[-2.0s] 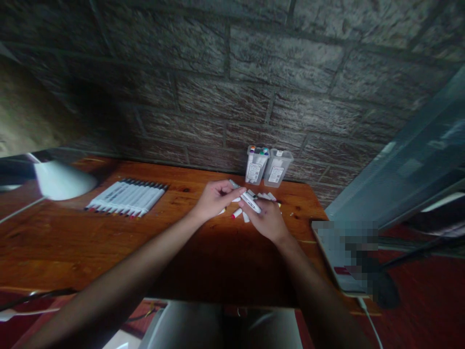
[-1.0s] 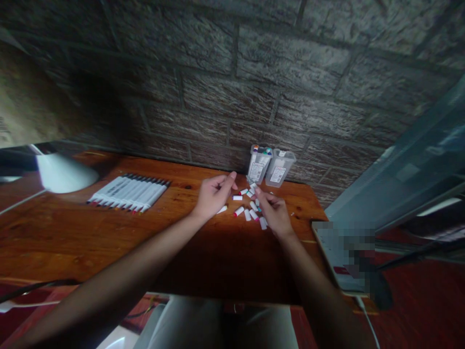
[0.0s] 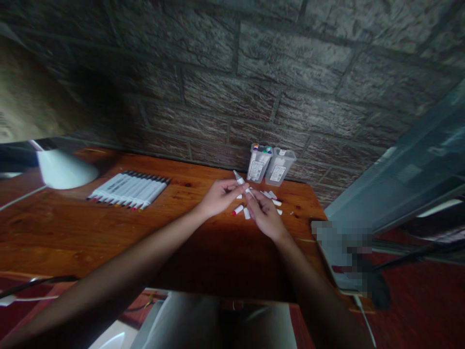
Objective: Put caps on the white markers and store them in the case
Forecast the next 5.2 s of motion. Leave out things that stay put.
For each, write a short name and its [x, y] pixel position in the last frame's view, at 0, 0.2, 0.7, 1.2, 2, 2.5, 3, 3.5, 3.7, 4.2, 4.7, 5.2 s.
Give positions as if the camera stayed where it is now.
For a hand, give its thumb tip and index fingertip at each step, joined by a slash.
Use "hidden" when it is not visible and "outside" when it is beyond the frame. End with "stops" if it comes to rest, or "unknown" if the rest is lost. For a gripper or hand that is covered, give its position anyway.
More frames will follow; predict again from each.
white marker: [245, 186] [242, 184] [230, 170] [241, 182] [244, 185] [246, 189] [247, 191] [249, 192] stops
left hand: [250, 187]/[247, 195] [248, 184]/[243, 193] [230, 167]/[230, 176] [243, 187]/[244, 176] [242, 187]/[244, 176] [242, 190]/[245, 178] [243, 191]/[247, 180] [243, 192]/[248, 181] [243, 193]/[248, 182] [243, 193]/[247, 181] [243, 193]/[248, 182] [244, 197]/[249, 185]

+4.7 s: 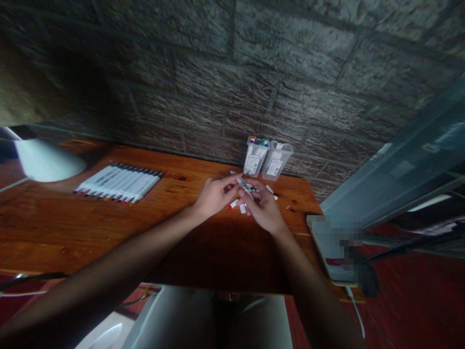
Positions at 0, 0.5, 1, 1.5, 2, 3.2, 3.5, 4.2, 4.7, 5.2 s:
left hand: [239, 186]/[244, 175] [240, 191]/[245, 178] [241, 195]/[245, 189] [239, 198]/[244, 193] [240, 196]/[244, 192] [242, 196]/[239, 198] [242, 196]/[240, 197] [242, 196]/[241, 198] [242, 198]/[244, 195] [241, 199]/[245, 194]

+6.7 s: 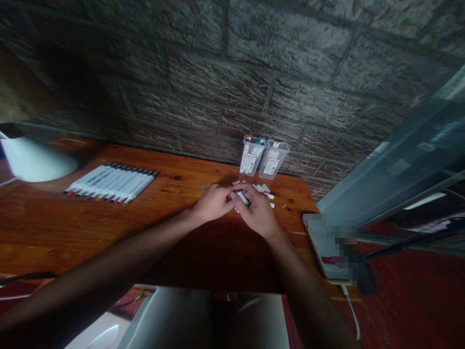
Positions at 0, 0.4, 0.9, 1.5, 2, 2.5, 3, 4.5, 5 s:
left hand: [235, 199]/[237, 199] [235, 200]/[239, 197] [235, 200]/[243, 193] [235, 200]/[244, 194] [236, 200]/[243, 194] [236, 200]/[242, 195] [236, 200]/[243, 195] [236, 201]/[245, 193] [236, 201]/[243, 198]

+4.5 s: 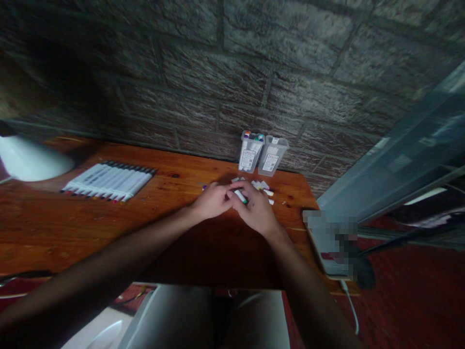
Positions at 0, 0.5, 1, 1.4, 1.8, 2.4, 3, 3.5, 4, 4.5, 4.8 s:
white marker: hidden hidden [233, 198] [232, 189] [234, 186] [248, 184] [258, 195] [230, 214] [258, 194] [278, 184] [268, 190]
white marker cap with green end: [241, 197] [241, 197] [189, 251] [189, 251] [189, 251] [189, 251] [189, 251] [189, 251] [189, 251] [191, 254] [199, 221]
left hand: [234, 198]/[244, 190] [234, 199]/[241, 195] [234, 203]/[240, 203] [239, 194]/[243, 190] [241, 194]/[244, 187] [217, 168]/[244, 171] [202, 151]/[239, 162] [201, 153]/[235, 161] [208, 149]/[233, 160] [188, 265]/[201, 249] [201, 226]/[207, 224]
right hand: [232, 195]/[230, 188] [232, 196]/[229, 189] [228, 204]/[227, 190] [240, 191]/[237, 189] [243, 191]/[241, 180] [242, 188]/[241, 190] [246, 185]/[243, 193] [221, 214]/[218, 214] [248, 185]/[242, 177] [270, 175]/[268, 187] [261, 178]/[261, 192]

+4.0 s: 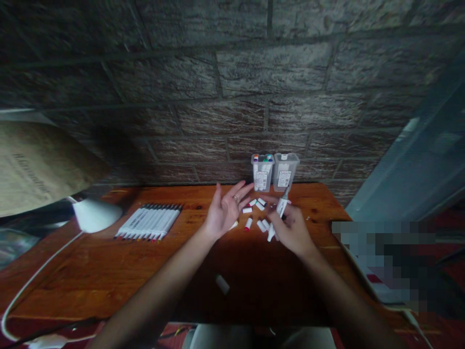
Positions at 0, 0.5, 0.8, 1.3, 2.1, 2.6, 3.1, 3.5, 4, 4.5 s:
white marker: [278, 216] [296, 202] [287, 210] [263, 240] [255, 251] [256, 248] [273, 218] [277, 215] [284, 209] [293, 193]
white marker cap with green end: [222, 284] [225, 287] [227, 251] [239, 209] [239, 229] [232, 215] [232, 208] stops
left hand: [224, 182]/[248, 187] [223, 300]/[233, 282] [229, 257]/[234, 253] [239, 205]/[241, 211] [240, 214]/[236, 234] [229, 204]/[230, 220] [240, 209]/[238, 212] [203, 180]/[227, 179] [207, 194]/[212, 176] [216, 200]/[216, 196]
right hand: [266, 208]/[259, 201] [286, 195]/[287, 207] [278, 199]/[281, 213] [246, 237]/[256, 248] [236, 248]/[256, 266] [238, 246]/[257, 261] [259, 207]/[269, 228] [266, 202]/[272, 222] [277, 194]/[280, 212] [286, 181]/[288, 193]

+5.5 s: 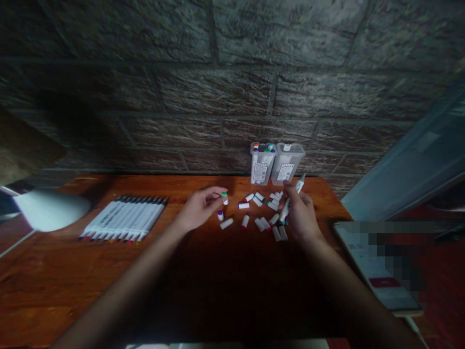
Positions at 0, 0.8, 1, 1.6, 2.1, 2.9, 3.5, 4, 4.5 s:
white marker: [291, 201] [273, 210] [277, 210] [274, 215] [258, 237] [264, 226] [261, 215] [274, 194] hidden
white marker cap with green end: [225, 199] [232, 208] [233, 208] [232, 202] [234, 198] [227, 192] [232, 206] stops
left hand: [226, 198]/[229, 192] [233, 211]/[239, 206] [235, 211]/[241, 206] [233, 204]/[235, 198] [231, 194]/[233, 190] [228, 194]/[228, 187] [230, 202]/[233, 191] [199, 178]/[216, 168] [180, 173]/[210, 162]
right hand: [285, 181]/[283, 201] [269, 193]/[265, 209] [271, 196]/[268, 210] [258, 203]/[262, 218] [239, 230]/[249, 243] [246, 219]/[252, 232] [251, 211]/[249, 214] [264, 194]/[264, 198] [255, 201]/[260, 201]

